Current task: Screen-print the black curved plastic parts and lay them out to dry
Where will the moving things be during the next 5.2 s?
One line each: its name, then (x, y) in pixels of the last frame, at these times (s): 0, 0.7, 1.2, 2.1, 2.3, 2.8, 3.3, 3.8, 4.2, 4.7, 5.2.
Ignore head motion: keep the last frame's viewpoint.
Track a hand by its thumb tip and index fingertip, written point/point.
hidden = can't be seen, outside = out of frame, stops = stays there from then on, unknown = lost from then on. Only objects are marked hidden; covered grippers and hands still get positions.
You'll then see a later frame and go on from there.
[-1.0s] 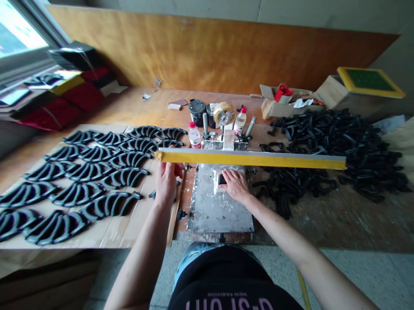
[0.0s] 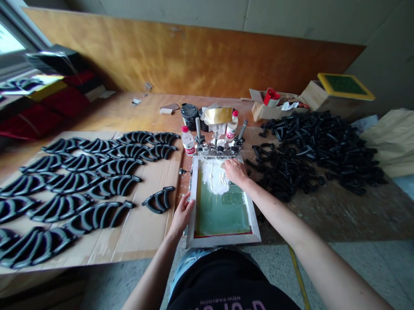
screen-printing frame with yellow edge: (223, 199) (222, 199) (230, 168) (218, 159) (218, 159) (224, 165) (222, 199) (222, 198) (222, 199) (230, 160) (223, 159)
small wooden squeegee: (225, 171) (223, 182) (221, 144) (221, 144) (221, 144) (221, 144) (221, 155) (223, 177) (219, 172) (224, 143) (224, 143)
black curved plastic part: hidden hidden (227, 184) (145, 211) (149, 207) (145, 213) stops
black curved plastic part: hidden hidden hidden (257, 192) (257, 188) (220, 182) hidden hidden hidden (223, 183) (173, 220)
left hand: (196, 199)/(193, 194) (195, 199)/(192, 193) (178, 163)/(185, 158) (153, 212)/(154, 225) (158, 201)/(159, 212) (175, 157)/(187, 159) (195, 200)/(191, 191) (195, 199)/(192, 194) (194, 198)/(191, 192) (180, 157)/(187, 154) (166, 218)/(176, 222)
right hand: (227, 169)/(225, 169) (222, 186)/(219, 185) unknown

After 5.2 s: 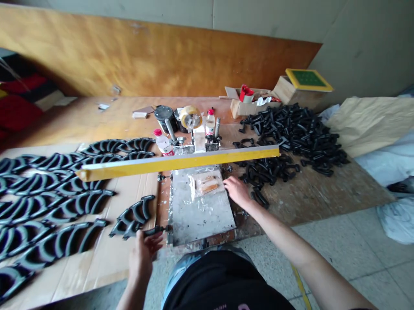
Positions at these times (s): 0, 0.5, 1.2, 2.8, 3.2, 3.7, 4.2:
screen-printing frame with yellow edge: (189, 159) (189, 159) (202, 199) (206, 157) (214, 155) stops
black curved plastic part: (153, 231) (112, 239) (111, 243) (111, 243) (111, 243) (111, 243) (106, 243)
black curved plastic part: hidden (239, 174) hidden (205, 182) (185, 192) (96, 270) (74, 270)
left hand: (144, 230)/(156, 232) (129, 226)/(131, 240) (152, 192)/(165, 189) (141, 163)/(153, 157) (180, 203)/(192, 204) (105, 264)/(124, 270) (125, 241)/(125, 236)
right hand: (226, 187)/(222, 186) (237, 177)/(235, 172) (229, 170)/(224, 168) (223, 161)/(222, 159) (193, 197)/(194, 196) (138, 218)/(141, 212) (138, 218)/(143, 212)

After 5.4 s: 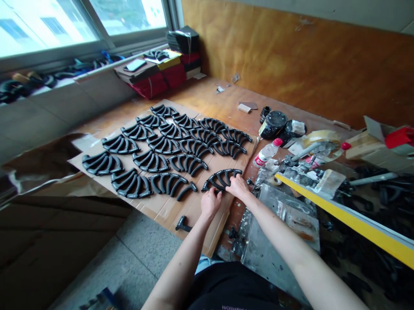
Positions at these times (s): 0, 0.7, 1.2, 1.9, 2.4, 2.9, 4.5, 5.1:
screen-printing frame with yellow edge: (340, 211) (340, 211) (340, 211) (340, 211) (340, 211) (320, 260) (396, 236) (409, 252)
roll of tape: (320, 144) (320, 144) (320, 144) (320, 144) (320, 144) (330, 137) (337, 150) (346, 153)
black curved plastic part: (235, 176) (234, 164) (242, 173) stops
black curved plastic part: (228, 177) (226, 163) (234, 169) stops
black curved plastic part: (221, 178) (220, 162) (223, 163) stops
black curved plastic part: (215, 181) (215, 161) stops
black curved plastic part: (209, 185) (210, 160) stops
black curved plastic part: (183, 225) (183, 225) (206, 224) (238, 223) (241, 227) (244, 232) stops
black curved plastic part: hidden hidden hidden (333, 251) (295, 222) hidden (300, 224) hidden
left hand: (219, 192)/(215, 189) (217, 177)/(214, 171) unknown
right hand: (228, 187)/(231, 182) (224, 172)/(227, 167) (318, 234)/(310, 226) (345, 263)/(339, 248) (301, 236)/(295, 222) (354, 233)/(346, 223) (320, 230)/(322, 221) (324, 257)/(324, 258)

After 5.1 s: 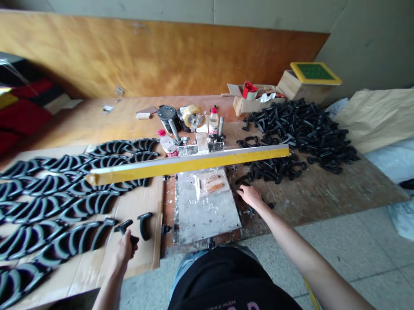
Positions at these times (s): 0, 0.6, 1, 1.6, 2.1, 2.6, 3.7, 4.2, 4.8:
screen-printing frame with yellow edge: (197, 162) (197, 162) (209, 202) (209, 200) (209, 199) (208, 157) (217, 157) (212, 197) (211, 198)
small wooden squeegee: (202, 142) (202, 142) (202, 142) (200, 178) (198, 178) (197, 147) (197, 147) (197, 147) (197, 180)
black curved plastic part: (239, 187) (206, 182) hidden hidden hidden (126, 240) stops
right hand: (238, 190)/(240, 190) (211, 186)/(206, 184) (233, 164)/(229, 161) (210, 186)/(209, 189) (204, 183)/(201, 180) (227, 165)/(226, 161) (213, 185)/(209, 184) (229, 171)/(224, 170) (208, 184)/(208, 186)

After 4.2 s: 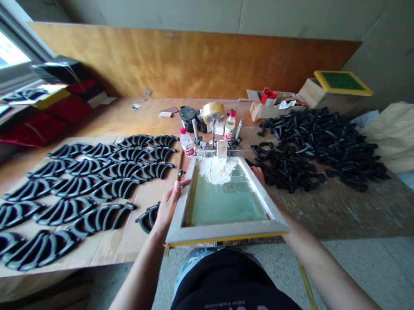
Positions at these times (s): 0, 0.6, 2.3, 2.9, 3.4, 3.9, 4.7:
screen-printing frame with yellow edge: (224, 196) (221, 198) (202, 165) (218, 156) (221, 200) (221, 198) (224, 174)
small wooden squeegee: (222, 150) (216, 176) (221, 142) (221, 142) (221, 142) (218, 179) (220, 148)
black curved plastic part: hidden hidden (134, 239) (140, 227) stops
black curved plastic part: hidden hidden (277, 177) (218, 182) hidden hidden hidden
left hand: (181, 183)/(189, 182) (193, 200)/(191, 193) (143, 233)/(144, 242) (172, 153)/(184, 154) (192, 199)/(187, 190) (194, 200)/(193, 195) (173, 167)/(183, 164)
right hand: (243, 173)/(238, 172) (222, 183)/(221, 185) (277, 181)/(274, 178) (221, 188)/(216, 185) (236, 160)/(235, 149) (225, 187)/(223, 189) (246, 153)/(244, 150)

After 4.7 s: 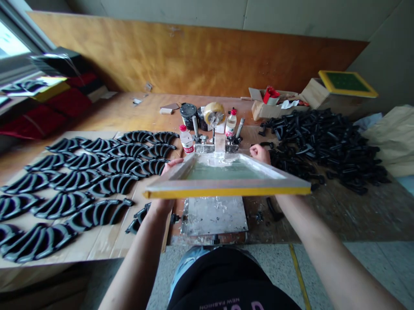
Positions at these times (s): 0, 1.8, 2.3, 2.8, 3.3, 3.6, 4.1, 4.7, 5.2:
screen-printing frame with yellow edge: (223, 173) (221, 195) (219, 198) (219, 198) (226, 174) (230, 158) (259, 144) stops
small wooden squeegee: (220, 147) (220, 147) (216, 169) (215, 183) (216, 141) stops
black curved plastic part: (159, 207) (159, 207) (159, 207) (159, 207) (159, 207) (159, 207) (159, 207) (159, 196) (165, 194)
black curved plastic part: (146, 212) (146, 212) (146, 212) (146, 212) (146, 212) (146, 212) (146, 212) (149, 204) (154, 202)
black curved plastic part: hidden hidden hidden hidden hidden (222, 181) (166, 222) (118, 242) (112, 240)
left hand: (170, 165)/(182, 162) (175, 180)/(186, 179) (191, 198)/(189, 191) (190, 197)/(188, 192) unknown
right hand: (246, 152)/(244, 150) (248, 165)/(244, 160) (221, 172)/(218, 173) (222, 186)/(217, 187) (242, 146)/(240, 140) (230, 181)/(229, 176) (173, 219)/(171, 216) (153, 212)/(156, 206) (157, 212)/(159, 204)

